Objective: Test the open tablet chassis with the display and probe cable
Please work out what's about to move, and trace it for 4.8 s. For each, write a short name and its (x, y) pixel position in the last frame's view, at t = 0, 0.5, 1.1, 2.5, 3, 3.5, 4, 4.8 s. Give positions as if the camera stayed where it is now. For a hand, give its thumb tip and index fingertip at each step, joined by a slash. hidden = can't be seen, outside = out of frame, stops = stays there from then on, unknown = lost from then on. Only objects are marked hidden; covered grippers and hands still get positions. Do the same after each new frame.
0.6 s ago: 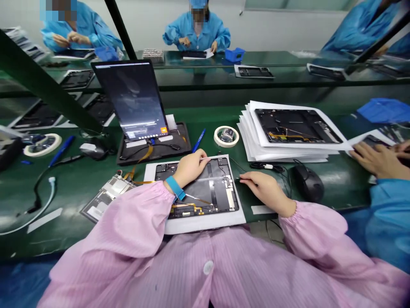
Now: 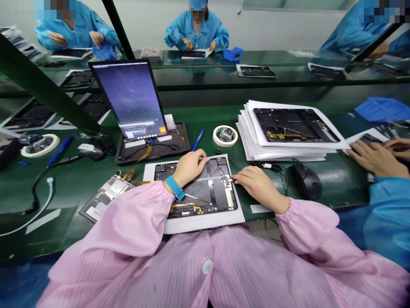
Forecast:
thin black probe cable: (233, 178) (231, 176) (232, 176) (232, 177) (232, 177) (227, 150) hidden hidden
left hand: (207, 158)/(205, 160) (156, 129)/(159, 128) (120, 132)/(116, 123) (146, 124)/(143, 103) (202, 156)/(198, 160) (202, 163)/(199, 164) (204, 159)/(194, 165) (205, 159)/(193, 166)
right hand: (236, 180)/(231, 178) (234, 182)/(231, 176) (234, 181)/(232, 176) (234, 180)/(231, 177) (235, 180)/(231, 182) (228, 152)/(226, 150) (235, 182)/(234, 179) (231, 177)/(234, 178)

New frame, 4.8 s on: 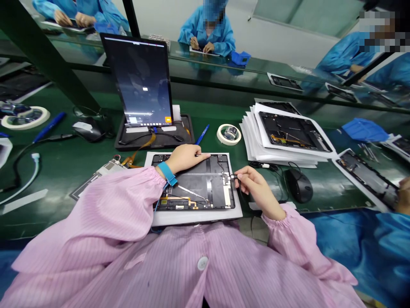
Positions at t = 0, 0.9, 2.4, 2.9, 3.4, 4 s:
right hand: (237, 173)/(238, 176) (233, 177)/(229, 172) unknown

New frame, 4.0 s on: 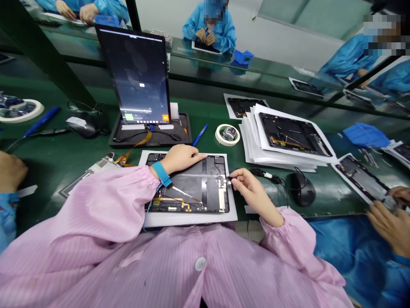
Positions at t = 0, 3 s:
right hand: (232, 179)/(230, 177) (273, 180)/(283, 166)

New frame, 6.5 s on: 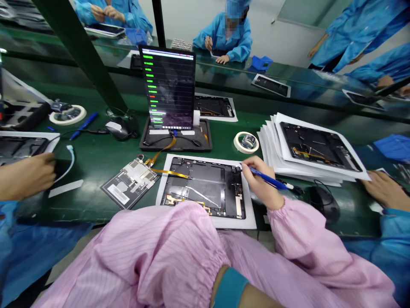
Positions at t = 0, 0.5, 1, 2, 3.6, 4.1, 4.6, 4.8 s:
open black tablet chassis: (204, 188) (204, 188) (191, 178) (202, 188) (206, 105) stops
open black tablet chassis: (213, 106) (213, 106) (213, 106) (213, 106) hidden (210, 70) (216, 151) (218, 185)
white foam sheet: (221, 222) (221, 222) (163, 178) (200, 220) (213, 122) stops
white foam sheet: (216, 119) (216, 119) (216, 119) (216, 119) hidden (212, 90) (213, 179) (213, 216)
blue pen: (268, 179) (215, 142) stops
orange display flex cable: (177, 175) (177, 175) (177, 175) (181, 178) (174, 142) (176, 145) (162, 135) (156, 131)
right hand: (243, 164)/(243, 165) (234, 116)/(242, 107) (208, 165)/(213, 160) (211, 161)/(214, 163) (203, 94)/(207, 94) (220, 60)/(220, 61) unknown

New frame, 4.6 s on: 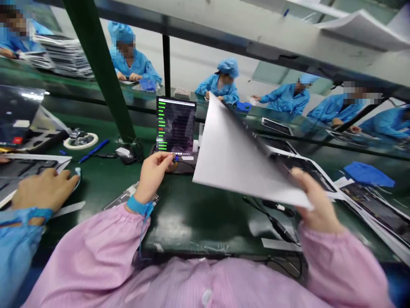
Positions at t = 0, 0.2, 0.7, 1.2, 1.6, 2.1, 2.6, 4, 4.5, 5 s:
open black tablet chassis: (213, 173) (217, 205) (203, 209) (203, 209) (203, 209) (203, 209) (203, 209) (201, 208) (198, 210) (204, 207)
white foam sheet: (212, 201) (213, 241) (203, 239) stops
orange display flex cable: (168, 159) (163, 156) (182, 189) (185, 197) (185, 198) (192, 198) (190, 199) (181, 196) stops
left hand: (174, 156)/(174, 156) (169, 154)/(170, 153) (188, 190)/(189, 191) (184, 196)/(187, 199) (184, 196)/(187, 200) (189, 200)/(187, 203) (192, 202)/(186, 204) unknown

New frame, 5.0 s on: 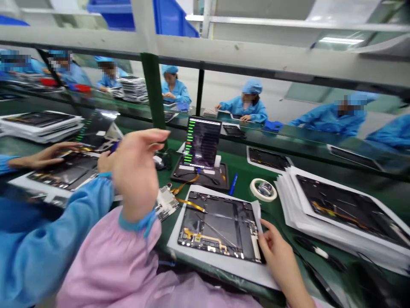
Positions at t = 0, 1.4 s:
white foam sheet: (215, 262) (226, 269)
left hand: (160, 136)/(168, 132) (233, 201)/(230, 200)
right hand: (260, 233)/(259, 221) (274, 235)/(268, 228)

